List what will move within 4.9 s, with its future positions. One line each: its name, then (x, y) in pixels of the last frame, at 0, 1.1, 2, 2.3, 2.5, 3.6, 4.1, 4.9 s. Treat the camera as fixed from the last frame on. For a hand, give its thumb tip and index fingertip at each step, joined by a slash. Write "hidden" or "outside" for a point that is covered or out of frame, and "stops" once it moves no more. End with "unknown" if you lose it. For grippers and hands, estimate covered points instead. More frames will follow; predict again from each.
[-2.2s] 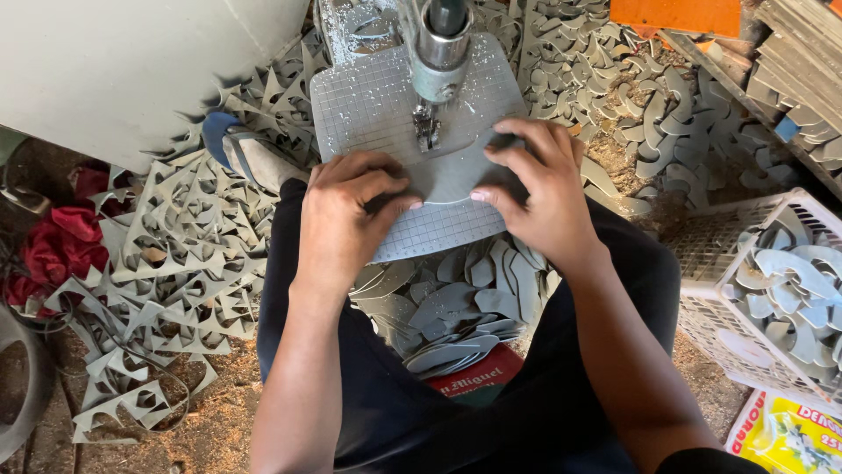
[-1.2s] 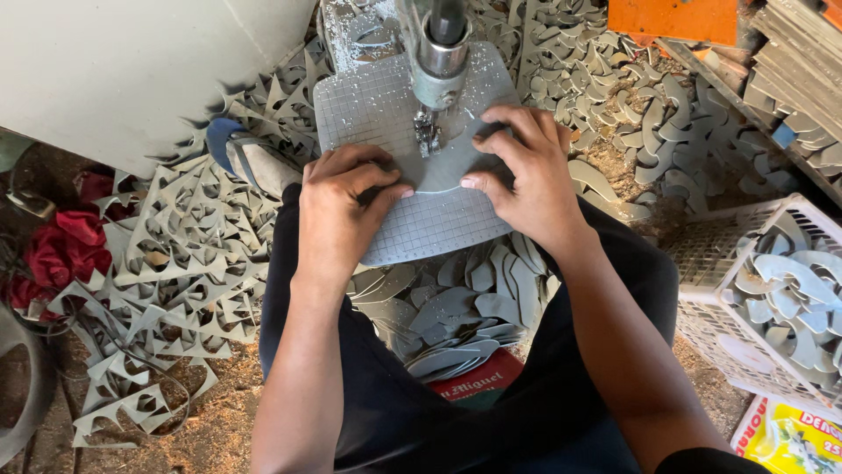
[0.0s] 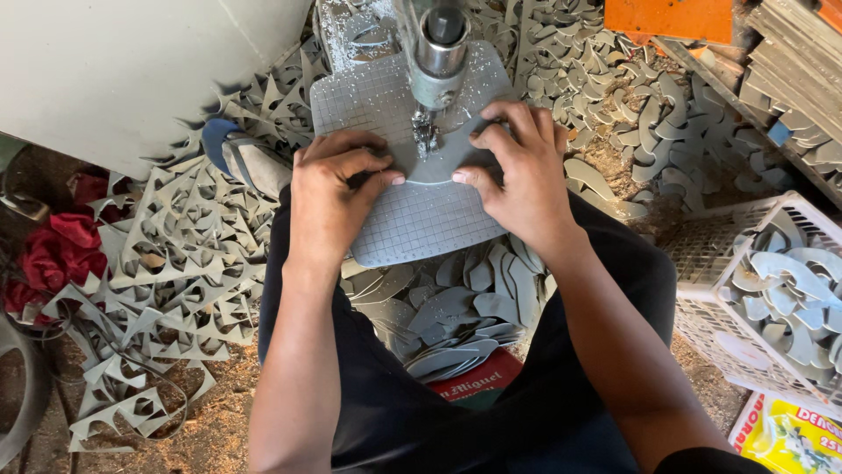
left hand: (397, 180)/(387, 162) (435, 183)/(376, 128) (433, 184)/(389, 103) (430, 182)/(393, 97) (427, 177)/(391, 101) (419, 185)/(406, 114) (411, 175)/(394, 110) (418, 181)/(402, 136)
right hand: (453, 177)/(480, 149) (469, 190)/(474, 167) (453, 194)/(484, 160) (450, 192)/(481, 162) (443, 194)/(477, 164) (436, 211)/(466, 127) (430, 208)/(460, 122) (411, 200)/(463, 119)

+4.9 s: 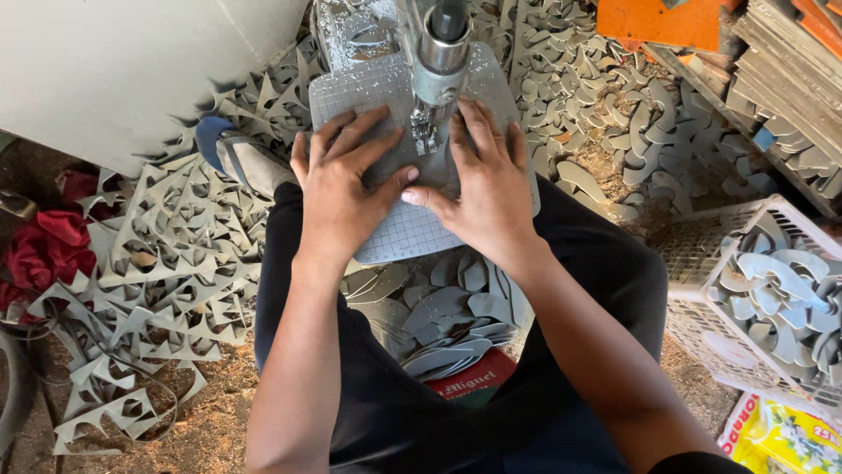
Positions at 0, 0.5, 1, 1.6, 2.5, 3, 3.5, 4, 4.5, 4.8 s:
curved gray sheet piece: (424, 158) (421, 155) (420, 154) (418, 145) (405, 142) (402, 139) (399, 135) (394, 124) (390, 84) (369, 73)
left hand: (414, 181)/(398, 135) (411, 173)/(399, 129) (409, 167)/(399, 126) (406, 152)/(398, 118) (418, 176)/(394, 131) (416, 173)/(394, 127) (412, 165)/(390, 122) (406, 154)/(398, 119) (388, 114)/(394, 89) (370, 121)/(359, 96)
right hand: (408, 199)/(459, 119) (403, 190)/(459, 121) (399, 185)/(457, 125) (395, 174)/(454, 121) (458, 167)/(451, 122) (456, 165)/(453, 124) (453, 165)/(452, 121) (452, 161)/(451, 116) (448, 142)/(454, 100) (471, 150)/(476, 103)

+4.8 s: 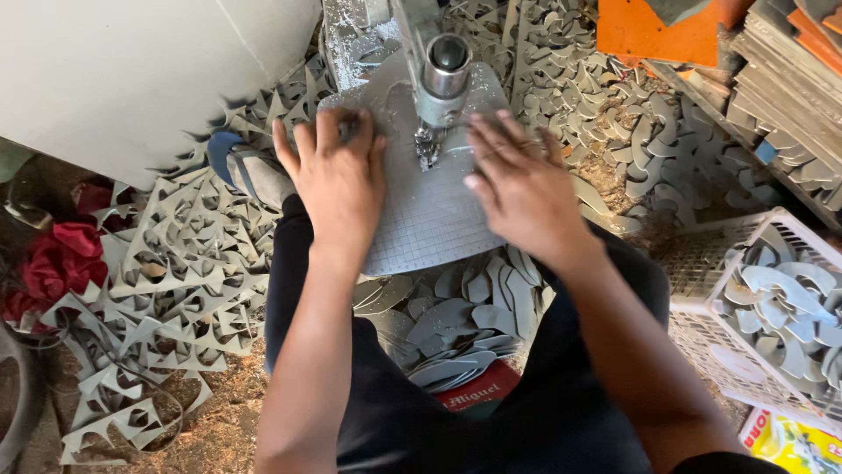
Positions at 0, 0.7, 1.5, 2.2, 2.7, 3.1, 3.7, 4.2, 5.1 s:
curved gray sheet piece: (379, 95) (377, 142) (679, 161) hidden hidden hidden hidden hidden hidden
curved gray sheet piece: hidden hidden hidden hidden (426, 317) (502, 234) (475, 226) (458, 223) (451, 206)
left hand: (379, 140)/(369, 116) (408, 231)/(382, 205) (399, 198)/(399, 178) (396, 183)/(394, 179) (396, 184)/(394, 180) (398, 188)/(395, 181) (452, 276)/(437, 223) (426, 245)/(408, 207) (434, 234)/(414, 188)
right hand: (476, 167)/(482, 123) (546, 61)/(558, 5) (652, 223)/(690, 199) (449, 313)/(444, 305) (442, 313)/(441, 308) (526, 274)/(516, 263) (477, 281)/(472, 293) (497, 250)/(500, 208) (487, 238)/(484, 196)

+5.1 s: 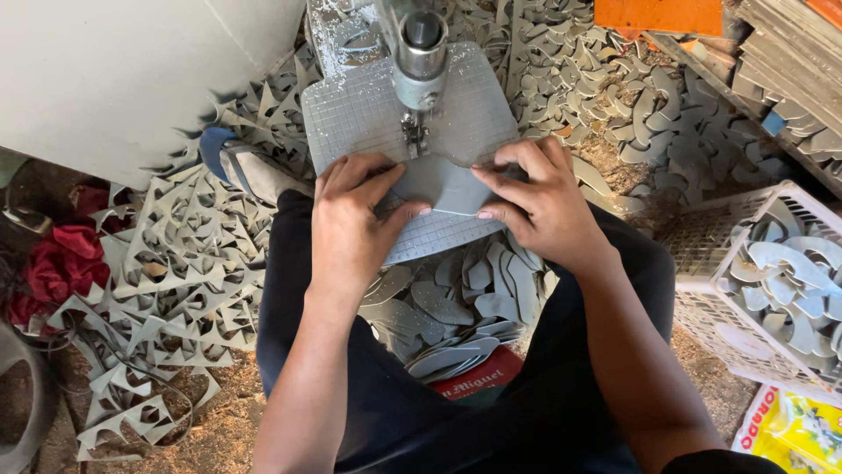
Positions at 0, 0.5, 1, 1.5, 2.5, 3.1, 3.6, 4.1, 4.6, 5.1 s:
curved gray sheet piece: (441, 186) (443, 184) (444, 184) (443, 182) (443, 176) (440, 173) (437, 171) (433, 168) stops
left hand: (424, 215)/(402, 168) (427, 213)/(402, 166) (426, 211)/(402, 166) (422, 205)/(402, 160) (416, 193)/(400, 150) (404, 187)/(398, 148) (403, 179)/(395, 131) (400, 170)/(393, 121) (398, 169)/(393, 117) (422, 185)/(386, 125)
right hand: (478, 217)/(474, 175) (480, 216)/(475, 174) (478, 216)/(474, 173) (473, 213)/(472, 171) (467, 204)/(480, 168) (460, 203)/(475, 168) (454, 199)/(474, 166) (445, 199)/(469, 167) (434, 191)/(466, 165) (431, 188)/(463, 165)

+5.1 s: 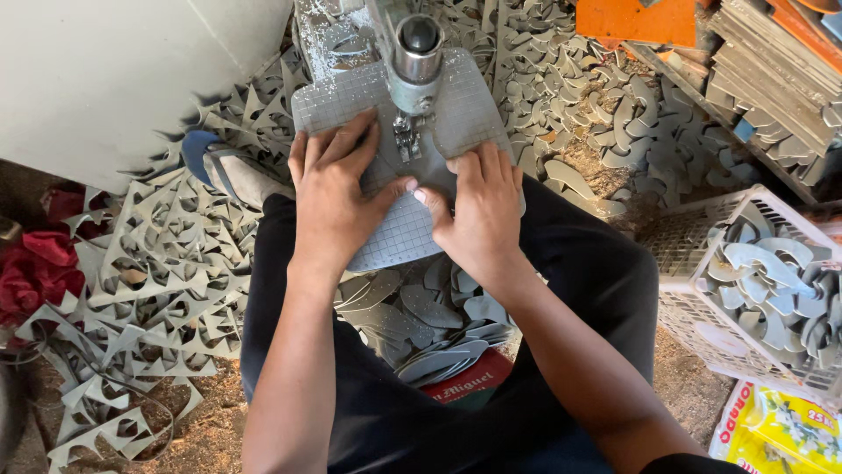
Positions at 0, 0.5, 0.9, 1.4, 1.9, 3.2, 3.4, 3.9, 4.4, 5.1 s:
curved gray sheet piece: (418, 166) (417, 166) (414, 167) (413, 171) (409, 169) (406, 168) (403, 167) (398, 171) (394, 167) (381, 156)
left hand: (412, 187)/(375, 127) (404, 184)/(376, 113) (398, 180)/(389, 105) (394, 172)/(388, 105) (391, 165)/(387, 112) (388, 155)/(382, 109) (391, 161)/(382, 134) (415, 209)/(380, 136) (408, 205)/(383, 135) (390, 182)/(373, 135)
right hand: (421, 191)/(453, 168) (409, 189)/(445, 171) (400, 189)/(435, 174) (430, 232)/(439, 176) (415, 228)/(432, 175) (404, 220)/(434, 159) (397, 221)/(431, 161) (445, 208)/(431, 168) (447, 198)/(436, 142) (445, 192)/(438, 151)

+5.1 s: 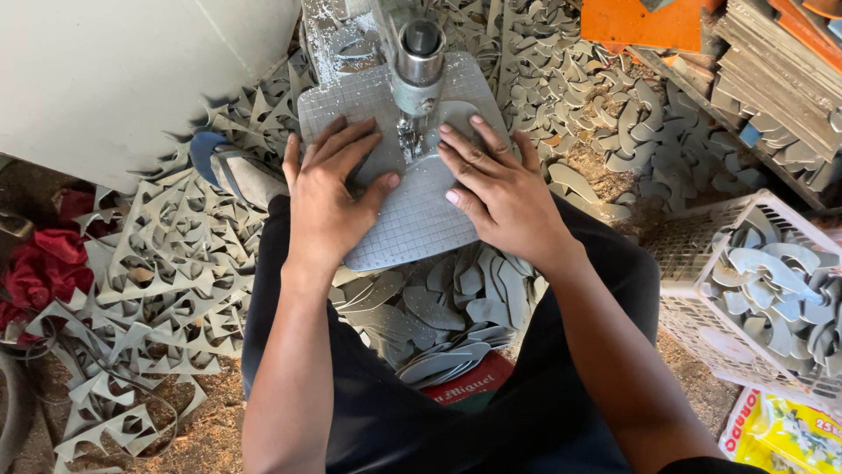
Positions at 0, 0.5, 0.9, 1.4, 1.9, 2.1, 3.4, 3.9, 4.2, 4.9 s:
curved gray sheet piece: (387, 157) (383, 144) (379, 135) (375, 107) (342, 86) (297, 109) hidden hidden hidden hidden
curved gray sheet piece: hidden hidden hidden hidden hidden hidden hidden (422, 319) (450, 224) (430, 195)
left hand: (395, 183)/(379, 136) (389, 169)/(376, 134) (386, 162)/(371, 130) (383, 135)/(364, 104) (325, 124)/(301, 124) (272, 165)/(253, 162) (380, 160)/(367, 174) (388, 173)/(374, 179) (419, 223)/(407, 197) (418, 223)/(389, 170)
right hand: (450, 193)/(443, 152) (445, 198)/(443, 154) (442, 205)/(441, 159) (436, 190)/(440, 141) (551, 108)/(563, 48) (572, 156)/(566, 135) (427, 314)/(428, 291) (446, 316)/(429, 304) (464, 226)/(459, 195) (463, 228)/(459, 182)

